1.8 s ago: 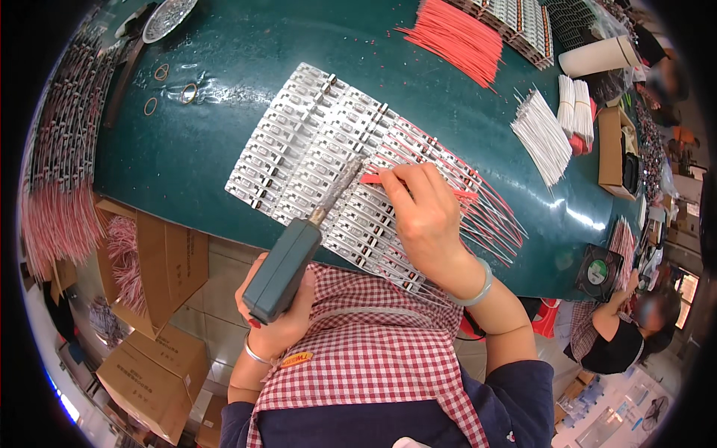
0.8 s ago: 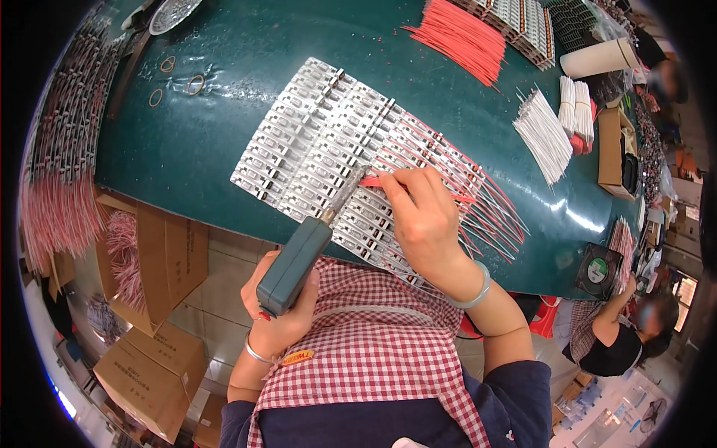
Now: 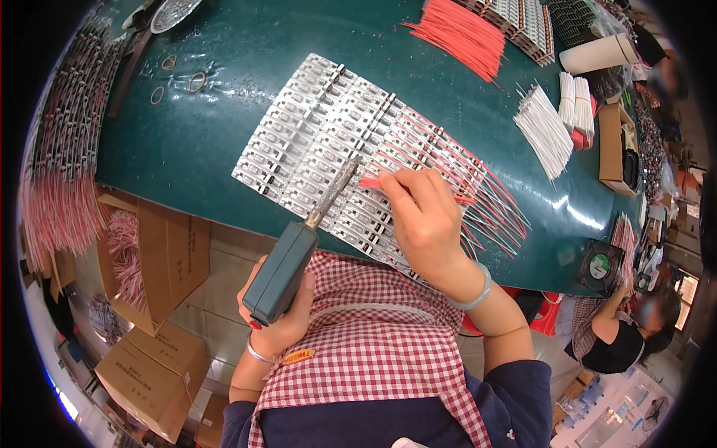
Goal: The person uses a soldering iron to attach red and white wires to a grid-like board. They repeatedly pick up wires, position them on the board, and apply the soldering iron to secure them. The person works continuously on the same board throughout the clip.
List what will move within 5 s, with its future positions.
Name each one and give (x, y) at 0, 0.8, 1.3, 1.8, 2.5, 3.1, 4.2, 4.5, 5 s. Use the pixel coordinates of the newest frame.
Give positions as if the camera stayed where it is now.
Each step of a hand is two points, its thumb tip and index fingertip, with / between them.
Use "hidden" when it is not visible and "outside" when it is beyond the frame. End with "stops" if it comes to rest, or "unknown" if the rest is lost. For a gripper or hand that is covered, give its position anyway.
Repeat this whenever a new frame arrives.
dark green soldering gun: (289, 258) (297, 259) (286, 267) (294, 265) (282, 276) (288, 275) (280, 285) (287, 282) (280, 287)
small bunch of red wires: (416, 189) (414, 192) (411, 198) (408, 200) (406, 203) (402, 211) (397, 220) stops
left hand: (307, 277)/(297, 261) (307, 281)/(300, 268) (303, 286)/(293, 271) (305, 288)/(296, 275) (299, 293)/(290, 279) (299, 295)/(292, 281) (294, 302)/(285, 288) (297, 300)/(288, 289) (294, 303)/(287, 294)
right hand: (396, 203)/(391, 178) (392, 207)/(386, 182) (391, 212)/(385, 186) (388, 212)/(381, 188) (386, 215)/(380, 190) (381, 222)/(375, 197) (378, 231)/(370, 206) stops

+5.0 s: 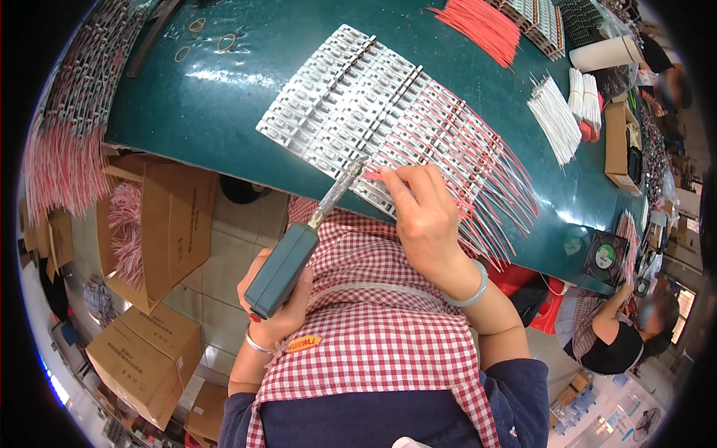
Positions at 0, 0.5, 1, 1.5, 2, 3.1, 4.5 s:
dark green soldering gun: (290, 256) (289, 257) (301, 248) (291, 253) (289, 255) (277, 264) (248, 262)
small bunch of red wires: (417, 187) (416, 189) (418, 188) (417, 187) (415, 190) (414, 195) (407, 206)
left hand: (304, 275)/(298, 263) (303, 276)/(295, 261) (311, 267)/(303, 254) (305, 273)/(297, 259) (303, 277)/(294, 260) (296, 280)/(284, 266) (280, 282)/(258, 262)
right hand: (401, 199)/(392, 168) (400, 199)/(393, 171) (399, 198)/(393, 172) (398, 197)/(392, 171) (400, 199)/(393, 175) (394, 203)/(388, 181) (386, 212)/(379, 191)

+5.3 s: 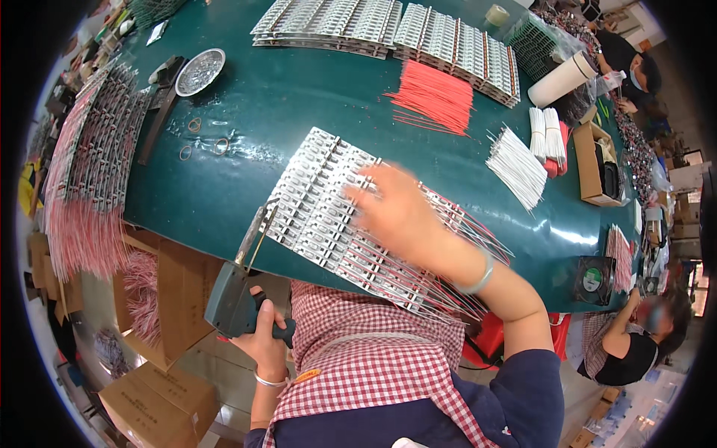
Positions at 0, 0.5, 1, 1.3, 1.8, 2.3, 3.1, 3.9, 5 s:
dark green soldering gun: (233, 287) (177, 259) (162, 241) (153, 229) (187, 217) (228, 215) (301, 214) (307, 217) (309, 218)
white grid-like board: (361, 220) (361, 226) (368, 232) stops
small bunch of white wires: hidden hidden hidden (515, 168) (521, 164) (469, 146) (408, 173) (408, 175) hidden
left hand: (265, 302)/(248, 286) (217, 272)/(191, 250) unknown
right hand: (366, 208)/(363, 185) (379, 261)/(380, 255) (494, 185)/(497, 177) (497, 175)/(501, 163) (510, 167)/(507, 158) (447, 169)/(442, 164) (390, 178)/(380, 160) (390, 185)/(380, 164) unknown

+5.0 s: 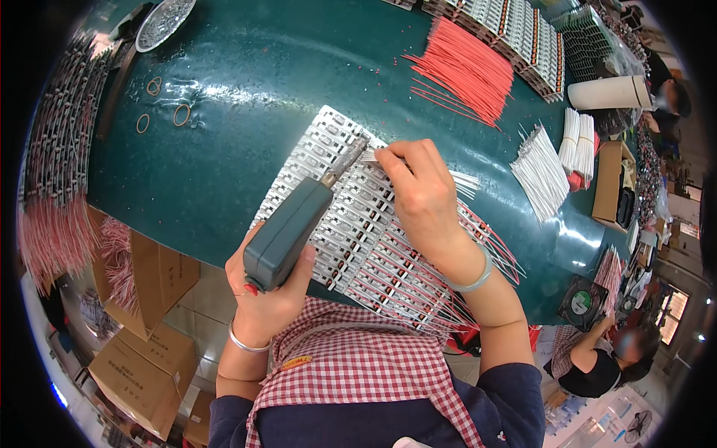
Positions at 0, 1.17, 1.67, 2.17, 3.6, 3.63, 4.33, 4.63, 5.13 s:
dark green soldering gun: (294, 221) (280, 238) (293, 236) (290, 236) (281, 249) (281, 249) (282, 249) (273, 253) (276, 258)
small bunch of white wires: hidden (415, 180) (415, 178) hidden (409, 187) (410, 187) (410, 187) (410, 186) (403, 197)
left hand: (307, 247)/(298, 234) (300, 262)/(286, 245) (304, 260)/(294, 248) (304, 262)/(294, 247) (297, 272)/(288, 258) (298, 272)/(288, 259) (298, 271)/(288, 260) (294, 277)/(282, 261) (293, 280)/(282, 266)

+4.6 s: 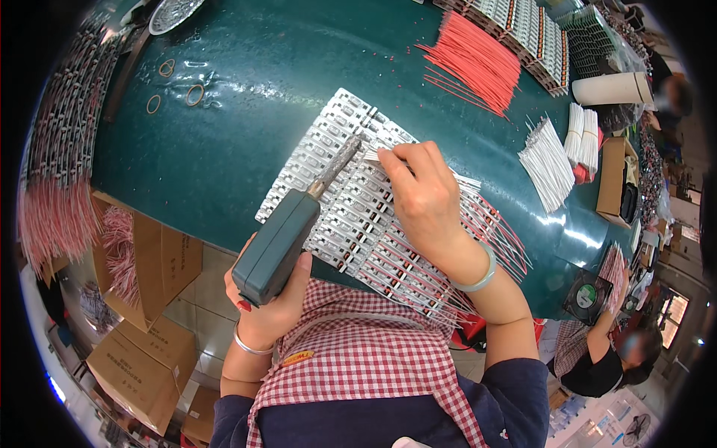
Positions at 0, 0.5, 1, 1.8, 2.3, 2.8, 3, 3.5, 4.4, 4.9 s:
dark green soldering gun: (283, 233) (287, 239) (292, 239) (281, 249) (290, 248) (273, 258) (275, 259) (284, 260) (269, 269) (282, 268)
small bunch of white wires: (422, 169) (415, 180) (416, 180) (410, 190) (410, 191) (409, 194) (405, 197) (405, 197) (399, 205) (398, 204)
left hand: (304, 259)/(292, 241) (303, 262)/(292, 247) (304, 263)/(295, 252) (296, 271)/(285, 255) (300, 273)/(291, 260) (291, 278)/(281, 262) (291, 282)/(282, 265) (294, 280)/(286, 264) (286, 288)/(276, 272) (291, 287)/(283, 275)
right hand: (396, 177)/(389, 153) (391, 186)/(383, 163) (390, 187)/(383, 162) (385, 197)/(376, 172) (383, 195)/(375, 173) (385, 200)/(376, 177) (380, 206)/(372, 180) (380, 206)/(370, 182) (374, 216)/(365, 191) (373, 214)/(363, 192)

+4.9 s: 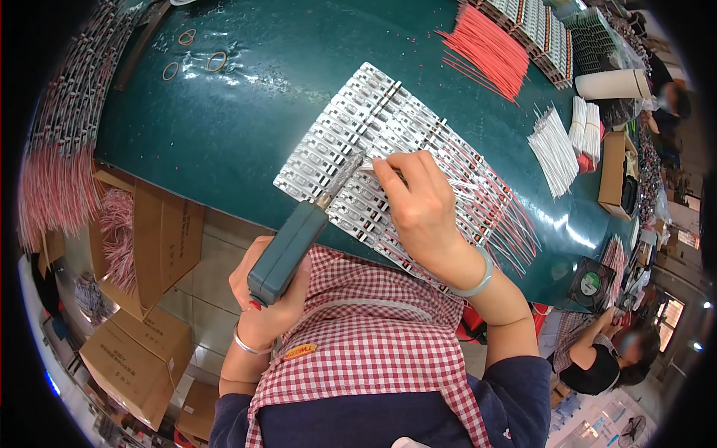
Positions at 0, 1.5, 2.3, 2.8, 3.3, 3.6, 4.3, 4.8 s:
dark green soldering gun: (295, 241) (287, 252) (281, 260) (282, 262) (274, 269) (278, 270) (273, 272) (267, 277)
small bunch of white wires: (418, 176) (412, 184) (408, 191) (407, 192) (402, 198) (401, 199) (401, 200) (396, 208)
left hand: (303, 261)/(296, 247) (297, 273)/(290, 258) (295, 281)/(287, 265) (293, 281)/(285, 268) (290, 286)/(279, 270) (291, 289)/(282, 274) (290, 290)/(282, 278) (288, 293)/(276, 279)
right hand: (392, 187)/(384, 163) (387, 196)/(379, 170) (382, 203)/(374, 178) (382, 204)/(374, 178) (377, 211)/(369, 186) (377, 211)/(367, 187) (375, 211)/(368, 187) (371, 218)/(364, 196)

